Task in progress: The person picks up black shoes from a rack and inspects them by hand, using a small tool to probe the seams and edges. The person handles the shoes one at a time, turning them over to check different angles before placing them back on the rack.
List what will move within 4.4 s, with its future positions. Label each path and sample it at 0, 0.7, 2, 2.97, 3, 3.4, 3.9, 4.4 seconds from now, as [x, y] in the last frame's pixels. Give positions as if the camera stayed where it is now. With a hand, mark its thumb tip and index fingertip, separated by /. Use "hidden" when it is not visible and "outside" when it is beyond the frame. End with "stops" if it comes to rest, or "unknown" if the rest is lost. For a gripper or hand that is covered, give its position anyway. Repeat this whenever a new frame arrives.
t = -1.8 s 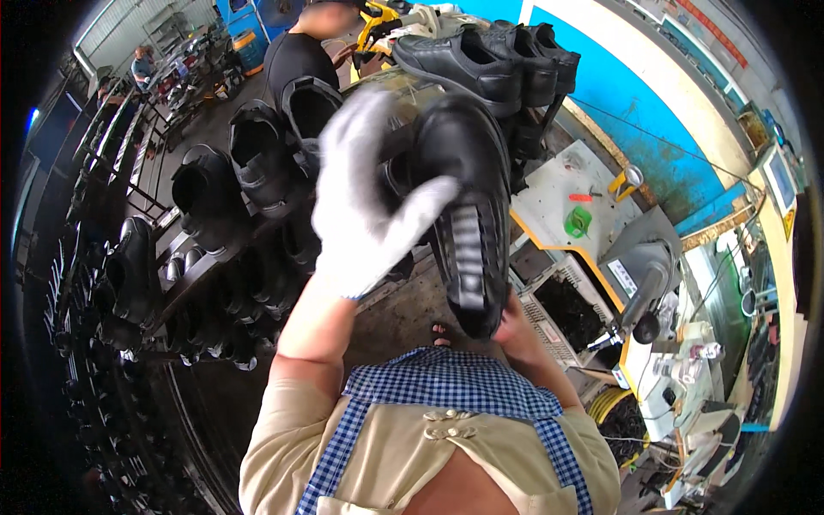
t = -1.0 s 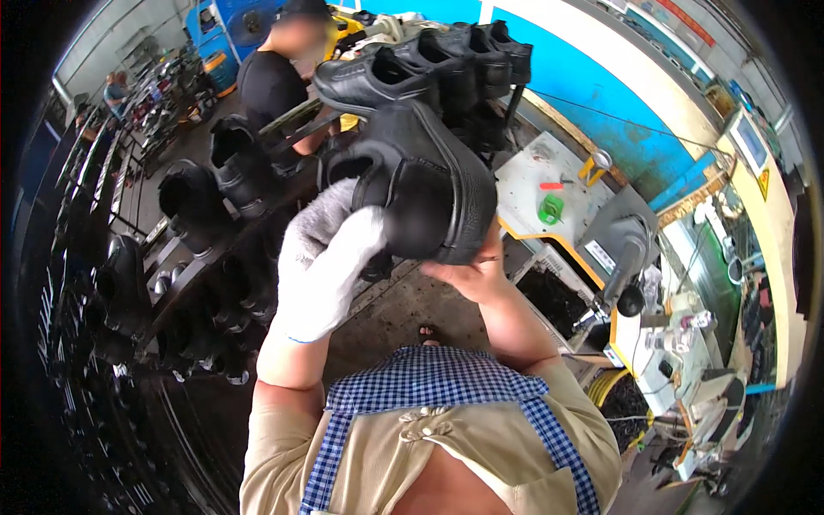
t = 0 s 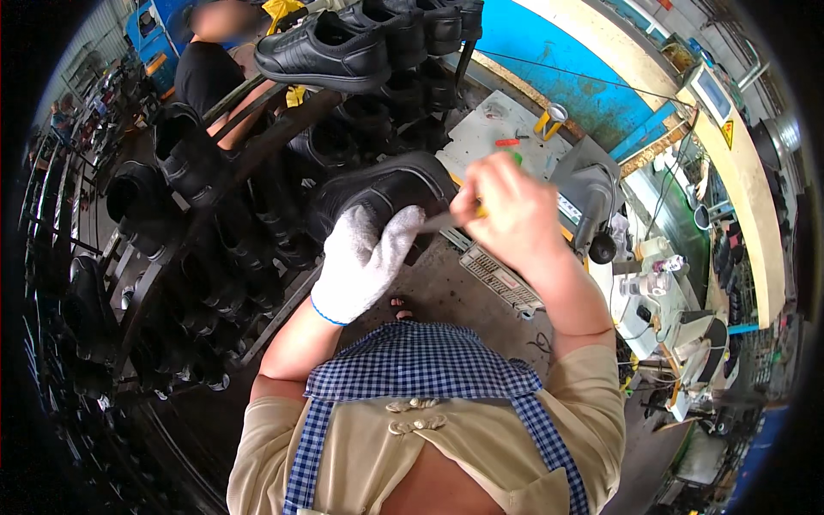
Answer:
black leather shoe: [380, 200] [423, 206] [367, 275] [361, 200] [360, 195] [280, 103] [258, 94] [258, 94]
black leather shoe: [189, 154] [189, 154] [189, 154] [189, 154] [189, 154] [189, 154] [276, 182] [365, 234]
small metal trimming knife: [444, 221] hidden [415, 280] hidden hidden hidden hidden hidden
left hand: [411, 214]/[411, 197] [416, 246]/[394, 182] [407, 263]/[405, 212] [282, 150]/[305, 140] [287, 150]/[304, 139] [207, 175]/[162, 144] [310, 235]/[306, 212] [372, 241]/[381, 219]
right hand: [463, 189]/[477, 183] [500, 244]/[464, 227] [445, 244]/[444, 231] [414, 298]/[432, 217] [413, 302]/[425, 218] [304, 161]/[327, 98] [339, 278]/[363, 152] [415, 234]/[406, 213]

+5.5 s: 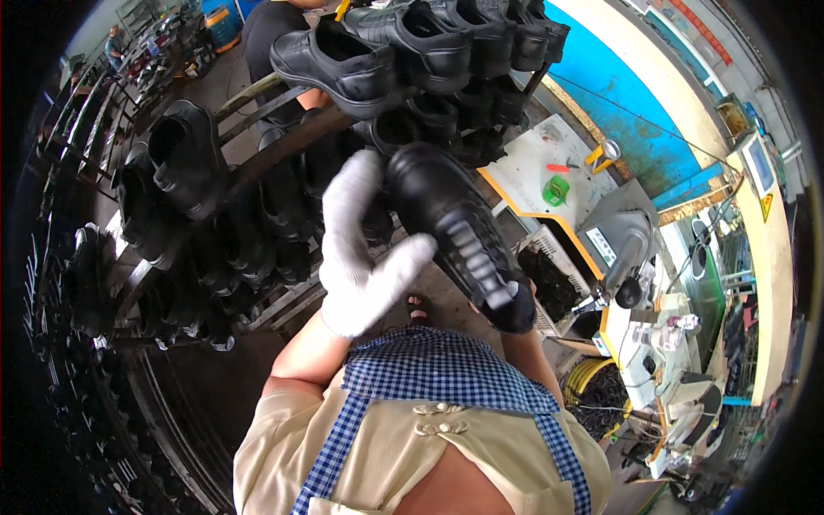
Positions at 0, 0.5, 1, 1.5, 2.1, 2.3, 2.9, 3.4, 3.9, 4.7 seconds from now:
black leather shoe: [460, 234] [392, 250] [388, 277] [381, 264] [328, 183] [271, 122] [263, 108] stops
black leather shoe: [188, 157] [188, 157] [188, 157] [188, 157] [188, 157] [188, 157] [284, 254] [357, 280] [405, 250] [233, 182]
small metal trimming knife: hidden [465, 236] [429, 228] [432, 190] hidden hidden hidden hidden hidden hidden
left hand: [422, 245]/[375, 169] [396, 239]/[373, 186] [397, 255]/[392, 200] [386, 246]/[381, 190] [247, 173]/[181, 129] [191, 165]/[163, 149] [302, 370]/[284, 273] [314, 260]/[364, 236] [420, 376]/[437, 337] [144, 239]/[103, 229]
right hand: [514, 284]/[480, 263] [467, 252]/[458, 248] [476, 251]/[443, 225] [460, 216]/[441, 185] [375, 238]/[345, 232] [343, 129]/[297, 181] [352, 338]/[366, 212] [377, 309]/[398, 233] [486, 276]/[428, 264] [323, 194]/[269, 231]

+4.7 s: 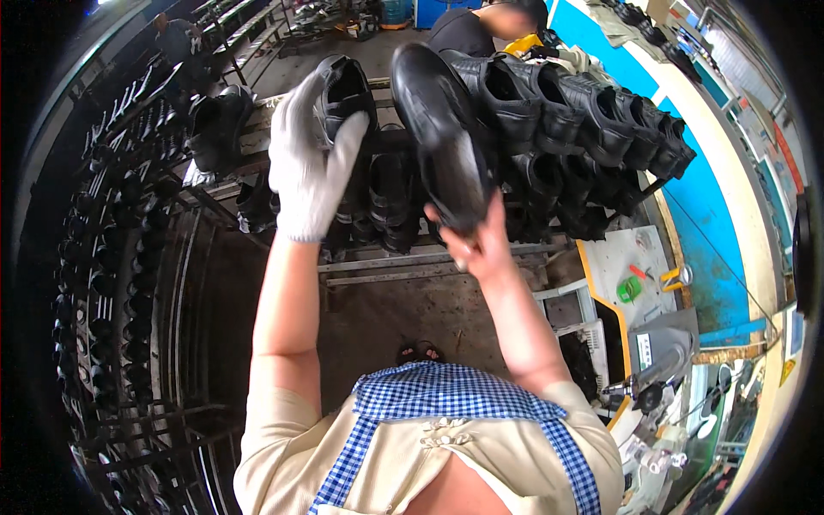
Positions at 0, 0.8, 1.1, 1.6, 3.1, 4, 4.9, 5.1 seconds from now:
black leather shoe: [444, 135] [412, 97] [412, 97] [412, 97] [412, 97] hidden hidden hidden
black leather shoe: [345, 103] [385, 279] [380, 285] [409, 281] [344, 116] [350, 109] stops
black leather shoe: hidden hidden hidden hidden hidden [282, 110] [239, 292] [231, 298]
small metal trimming knife: hidden hidden [462, 328] [500, 248] [368, 196] [363, 214] [307, 288] [292, 308]
left hand: [362, 120]/[325, 85] [397, 290]/[398, 267] [427, 299]/[425, 275] [424, 292]/[428, 271] [344, 284]/[336, 256] [262, 142]/[255, 123] [222, 302]/[232, 283] [239, 303]/[238, 286]
right hand: [500, 186]/[441, 189] [433, 293]/[427, 259] [449, 277]/[449, 274] [470, 269]/[465, 255] [388, 139]/[331, 160] [323, 229]/[320, 218] [262, 309]/[234, 260] [262, 294]/[240, 282]

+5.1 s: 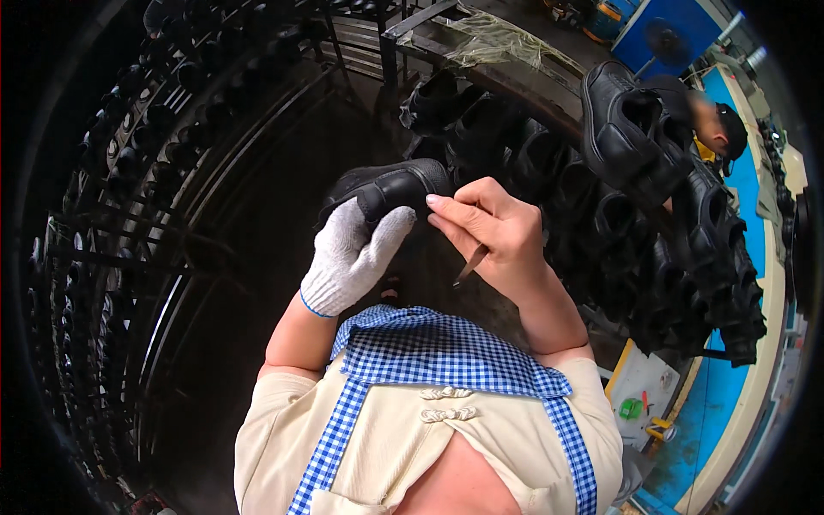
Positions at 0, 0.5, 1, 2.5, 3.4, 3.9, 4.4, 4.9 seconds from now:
black leather shoe: [384, 193] [389, 198] [382, 193] [439, 225] [561, 84] stops
black leather shoe: [431, 100] [431, 100] [431, 100] [431, 100] [431, 100] [436, 102] [400, 194] [446, 242]
small metal trimming knife: [471, 264] [452, 253] [442, 239] hidden [527, 185] [530, 230] [530, 265] [530, 292]
left hand: [406, 212]/[411, 190] [418, 216]/[419, 193] [417, 206]/[417, 190] [416, 214]/[374, 148] [424, 179]/[425, 167] [439, 114]/[436, 105] [355, 163]/[377, 162] [497, 335]/[500, 321]
right hand: [437, 221]/[433, 194] [450, 213]/[447, 199] [440, 196]/[445, 193] [469, 254]/[437, 250] [564, 159]/[526, 131] [464, 153]/[482, 143] [401, 231]/[435, 168] [514, 316]/[497, 293]

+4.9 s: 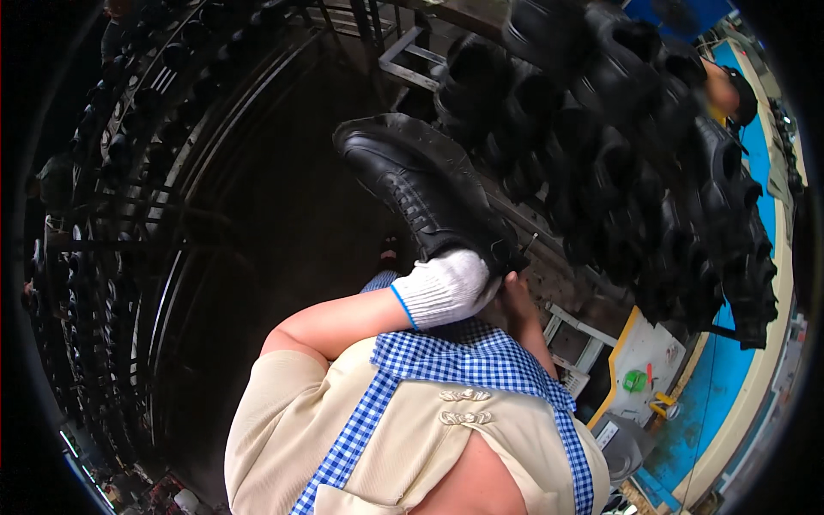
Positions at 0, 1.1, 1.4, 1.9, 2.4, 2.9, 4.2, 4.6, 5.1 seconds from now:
black leather shoe: [427, 191] [577, 336] [599, 343] [609, 341] [618, 348] stops
small metal trimming knife: [525, 247] [608, 369] [615, 382] [624, 389] [622, 385] [634, 375] [633, 390] [620, 382] [628, 391]
left hand: [486, 292]/[489, 278] [583, 327]/[580, 329] [604, 335]/[600, 335] [619, 338]/[606, 335] [628, 348]/[626, 348] stops
right hand: [507, 273]/[490, 248] [598, 359]/[590, 355] [620, 378]/[616, 381] [625, 392]/[623, 391] [615, 399]/[612, 395] [630, 389]/[629, 389] [630, 399]/[627, 399] [616, 395]/[612, 393] [626, 398]/[624, 399]

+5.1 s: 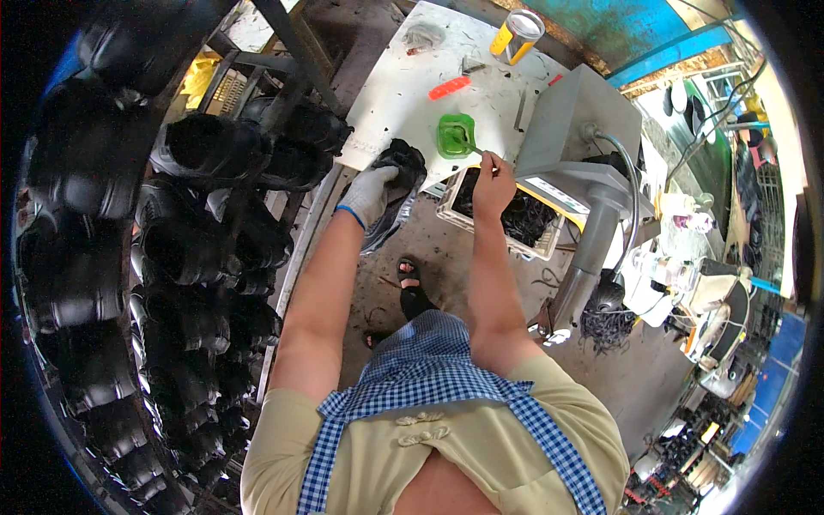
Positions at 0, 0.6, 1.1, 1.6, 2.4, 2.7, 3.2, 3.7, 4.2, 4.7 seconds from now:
black leather shoe: [393, 191] [331, 301] [283, 435] [282, 458] [280, 450] [271, 443] [277, 445] [282, 454] [268, 462] [265, 472]
small metal trimming knife: [474, 149] hidden hidden hidden hidden hidden hidden [279, 456] hidden hidden
left hand: [396, 168]/[401, 159] [343, 298]/[350, 278] [296, 440]/[307, 423] [292, 463]/[292, 447] [280, 450]/[279, 435] [282, 442]/[279, 430] [283, 441]/[278, 425] [268, 454]/[269, 438] [286, 466]/[274, 451] [290, 476]/[281, 465]
right hand: [486, 155]/[489, 153] [342, 288]/[358, 251] [283, 420]/[276, 405] [274, 452]/[269, 436] [254, 439]/[260, 430] [265, 442]/[267, 432] [261, 447]/[267, 438] [292, 463]/[276, 452] [332, 473]/[300, 482] [333, 479]/[300, 491]

